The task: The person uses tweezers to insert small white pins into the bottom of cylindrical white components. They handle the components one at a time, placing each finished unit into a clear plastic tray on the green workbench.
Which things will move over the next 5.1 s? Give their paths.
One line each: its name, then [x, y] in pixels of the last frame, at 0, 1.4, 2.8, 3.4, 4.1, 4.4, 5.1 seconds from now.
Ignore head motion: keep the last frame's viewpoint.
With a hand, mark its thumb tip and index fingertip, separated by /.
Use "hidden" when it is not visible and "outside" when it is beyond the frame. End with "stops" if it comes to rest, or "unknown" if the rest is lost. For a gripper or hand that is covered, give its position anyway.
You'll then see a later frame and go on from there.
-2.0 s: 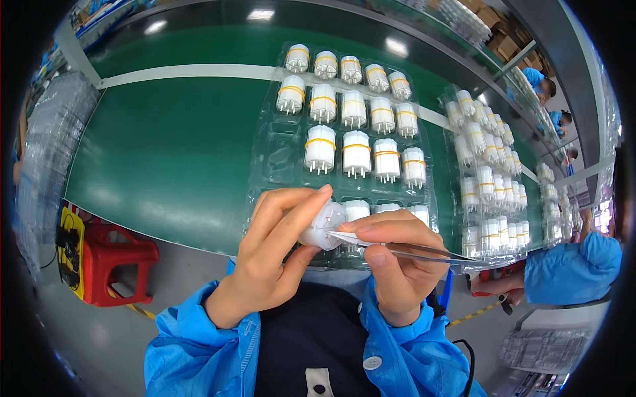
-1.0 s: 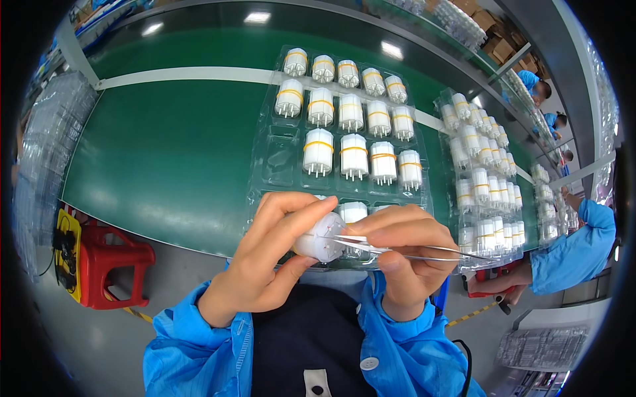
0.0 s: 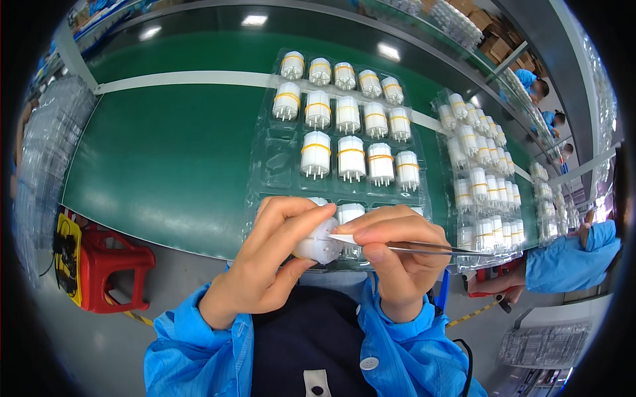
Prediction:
white cylindrical component with yellow band: [316, 239] [304, 236] [302, 242] [307, 227] [303, 225] [302, 225] [307, 235]
left hand: [311, 261]/[333, 208] [298, 241]/[316, 208] [296, 251]/[315, 213] [308, 248]/[312, 191] [299, 239]/[316, 198] [300, 239]/[316, 196] [302, 252]/[317, 200]
right hand: [355, 244]/[357, 230] [352, 245]/[354, 231] [341, 246]/[340, 233] [351, 245]/[353, 223] [355, 238]/[355, 220] stops

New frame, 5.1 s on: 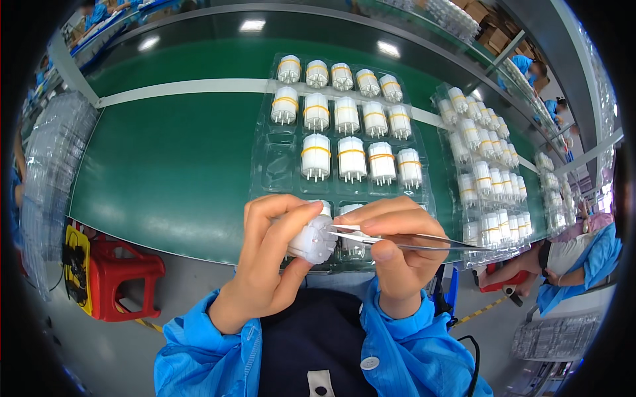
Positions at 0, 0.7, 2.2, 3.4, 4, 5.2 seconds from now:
metal tweezers with white tips: [402, 240] [396, 243] [396, 242] [394, 251] [392, 250] [389, 253]
right hand: [354, 243]/[354, 225] [349, 243]/[351, 226] [351, 245]/[352, 223] [337, 246]/[338, 227] [343, 254]/[345, 232] [335, 240]/[333, 222]

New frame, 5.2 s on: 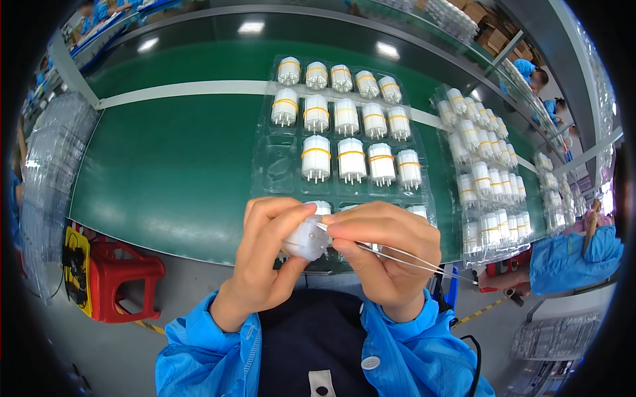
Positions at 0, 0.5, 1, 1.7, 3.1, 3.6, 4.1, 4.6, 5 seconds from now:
metal tweezers with white tips: [390, 254] [396, 240] [394, 238] [390, 253] [388, 244] [399, 247] [459, 228] [477, 231] [477, 230]
white cylindrical component with yellow band: [304, 238] [308, 230] [303, 232] [300, 232] [300, 240] [307, 233] [306, 231] [277, 137] [279, 146]
left hand: [302, 252]/[310, 208] [317, 252]/[310, 205] [310, 249]/[310, 210] [304, 251]/[311, 210] [307, 256]/[306, 215] [305, 248]/[304, 199] [304, 249]/[303, 201] [285, 156]/[278, 115] [288, 161]/[274, 129]
right hand: [336, 241]/[335, 224] [356, 243]/[352, 223] [355, 240]/[352, 224] [333, 244]/[333, 231] [336, 239]/[337, 224] [359, 248]/[358, 224] [456, 229]/[443, 199] [473, 221]/[465, 208] [472, 220]/[464, 208]

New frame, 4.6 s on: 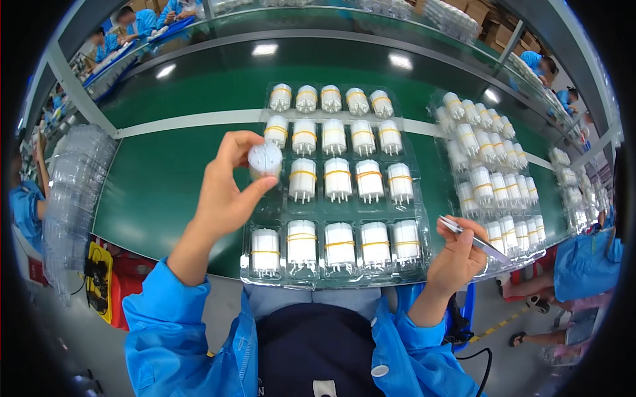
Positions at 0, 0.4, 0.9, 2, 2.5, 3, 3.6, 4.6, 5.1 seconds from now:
metal tweezers with white tips: [475, 241] [474, 240] [472, 239] [353, 259] [351, 261] [351, 262] [351, 261] [352, 255] [354, 253]
white cylindrical component with yellow band: [264, 162] [270, 169] hidden [258, 184] stops
white cylindrical component with yellow band: [302, 180] [302, 180] [311, 182] [274, 252] [268, 250] [269, 249] stops
left hand: [272, 179]/[260, 142] [277, 183]/[264, 154] [315, 203]/[317, 170] [298, 260]/[283, 231] [288, 257]/[279, 233] [290, 256]/[282, 233] [289, 260]/[286, 230] stops
right hand: [469, 231]/[462, 218] [469, 231]/[461, 218] [465, 230]/[459, 219] [317, 262]/[313, 244] [314, 259]/[309, 246] [317, 260]/[313, 246] [315, 260]/[312, 248] [315, 259]/[313, 245] [318, 255]/[314, 243]

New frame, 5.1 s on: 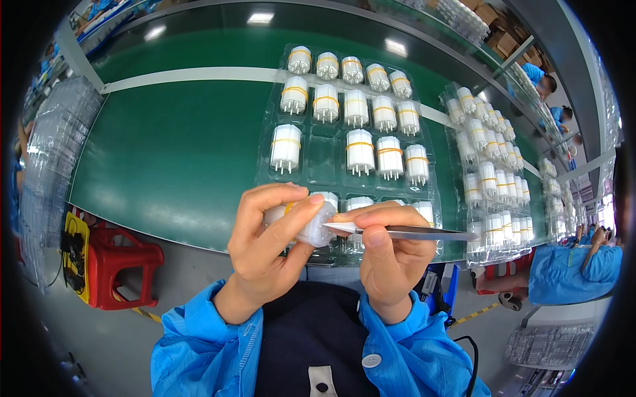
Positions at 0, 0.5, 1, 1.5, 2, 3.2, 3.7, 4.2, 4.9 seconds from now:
metal tweezers with white tips: [399, 231] [396, 254] [401, 237] [402, 234] [401, 241] [415, 251] [426, 253] [428, 243] [419, 255]
white cylindrical component with yellow band: [303, 220] [304, 222] [311, 230] [309, 228] [308, 226] [328, 243] [338, 252] [335, 248] [327, 236]
left hand: [309, 233]/[320, 199] [310, 236]/[320, 202] [318, 245]/[318, 200] [316, 241]/[314, 198] [317, 240]/[318, 203] [343, 274]/[350, 207] [352, 283]/[362, 217] [346, 277]/[355, 218] [335, 250]/[331, 200]
right hand: [359, 233]/[356, 218] [337, 233]/[339, 221] [355, 234]/[356, 214] [355, 229]/[356, 215] [342, 224]/[341, 214] [367, 259]/[373, 236] [380, 260]/[386, 242] [378, 244]/[380, 233] [379, 256]/[380, 236]

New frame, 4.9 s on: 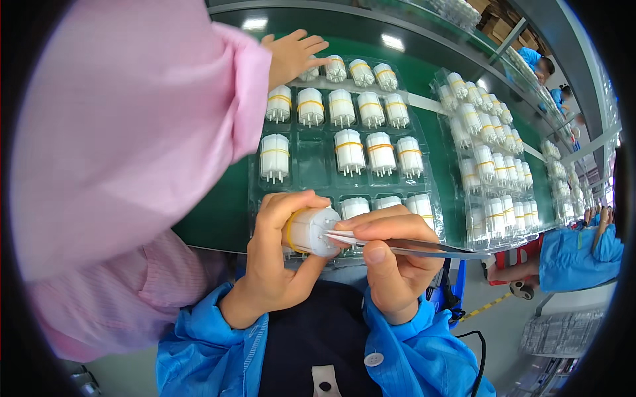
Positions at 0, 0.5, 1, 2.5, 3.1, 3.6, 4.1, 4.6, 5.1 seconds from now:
metal tweezers with white tips: [401, 245] [404, 246] [413, 250] [402, 252] [383, 185] [418, 199] [398, 252] [402, 244] [407, 231]
white cylindrical component with yellow band: [313, 231] [312, 239] [322, 231] [312, 229] [296, 227] [300, 234] [308, 247] stops
left hand: [324, 245]/[311, 195] [323, 245]/[312, 210] [329, 249]/[320, 202] [316, 243]/[321, 204] [309, 254]/[298, 199] [312, 262]/[304, 204] [316, 277]/[318, 215] [321, 276]/[322, 219] [323, 261]/[315, 215]
right hand: [360, 247]/[359, 227] [363, 243]/[361, 226] [379, 251]/[375, 234] [340, 242]/[342, 230] [389, 176]/[354, 164] [422, 200]/[390, 169] [341, 256]/[345, 234] [350, 247]/[352, 231] [356, 244]/[358, 223]

